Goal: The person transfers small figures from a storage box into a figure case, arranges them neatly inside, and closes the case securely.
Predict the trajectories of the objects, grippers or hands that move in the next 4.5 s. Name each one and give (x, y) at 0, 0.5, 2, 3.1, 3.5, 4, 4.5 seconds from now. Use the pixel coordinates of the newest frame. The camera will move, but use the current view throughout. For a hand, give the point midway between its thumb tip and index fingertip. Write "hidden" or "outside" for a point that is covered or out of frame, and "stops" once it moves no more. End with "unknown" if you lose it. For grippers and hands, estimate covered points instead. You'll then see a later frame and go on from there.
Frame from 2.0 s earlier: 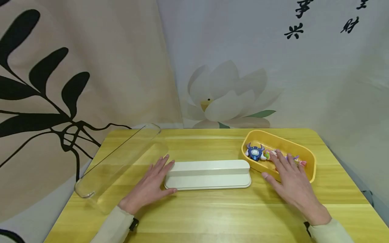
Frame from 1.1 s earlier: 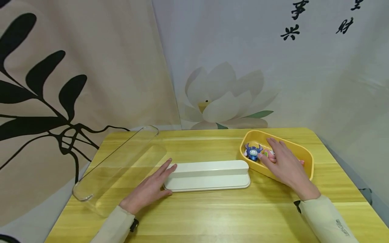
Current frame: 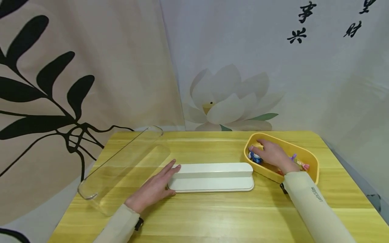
blue Stitch figure: (255, 157) (257, 155) (263, 148) (227, 165) (208, 169) (190, 181) (185, 182)
right hand: (250, 143) (249, 151) (254, 144) (221, 163) (203, 170) (185, 183) (180, 183)

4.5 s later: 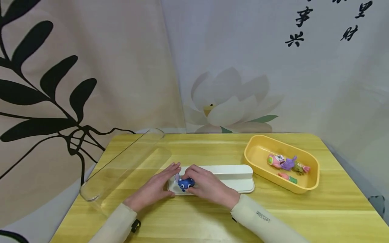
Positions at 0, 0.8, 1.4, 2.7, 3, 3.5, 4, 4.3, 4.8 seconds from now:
right hand: (180, 185) (184, 183) (180, 182) (237, 158) (258, 154) (283, 154) (284, 157) (283, 163) (284, 163)

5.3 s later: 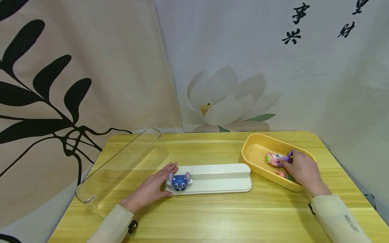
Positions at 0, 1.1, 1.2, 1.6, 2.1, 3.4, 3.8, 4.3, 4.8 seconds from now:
purple rabbit figure: (288, 157) (289, 158) (286, 158) (278, 159) (263, 164) (216, 173) (206, 176) (201, 179) (198, 180)
right hand: (281, 161) (282, 158) (280, 158) (274, 159) (260, 164) (212, 173) (203, 175) (197, 178) (196, 179)

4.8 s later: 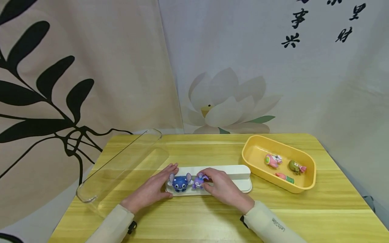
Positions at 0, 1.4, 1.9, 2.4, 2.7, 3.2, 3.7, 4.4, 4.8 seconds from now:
right hand: (196, 180) (199, 175) (218, 166) (243, 161) (254, 161) (269, 162) (271, 166) (272, 171) (273, 174)

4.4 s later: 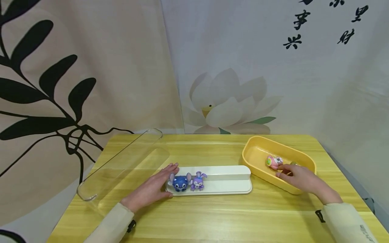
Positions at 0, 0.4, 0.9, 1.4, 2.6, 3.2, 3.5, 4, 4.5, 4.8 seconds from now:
coral pink figure with green bottom: (284, 175) (284, 175) (283, 175) (283, 173) (276, 166) (257, 169) (248, 172) (234, 179) (222, 183) (217, 183)
right hand: (272, 172) (273, 175) (273, 176) (275, 170) (269, 161) (251, 166) (244, 169) (228, 177) (216, 181) (211, 182)

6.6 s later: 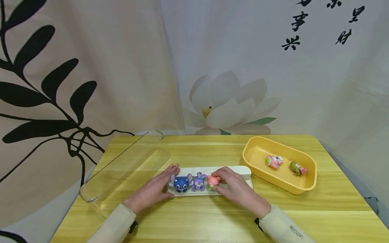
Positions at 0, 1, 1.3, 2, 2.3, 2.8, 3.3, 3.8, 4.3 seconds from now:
right hand: (209, 182) (250, 161) (267, 154) (283, 143) (278, 143) (266, 150) (262, 159) (264, 164) (268, 166)

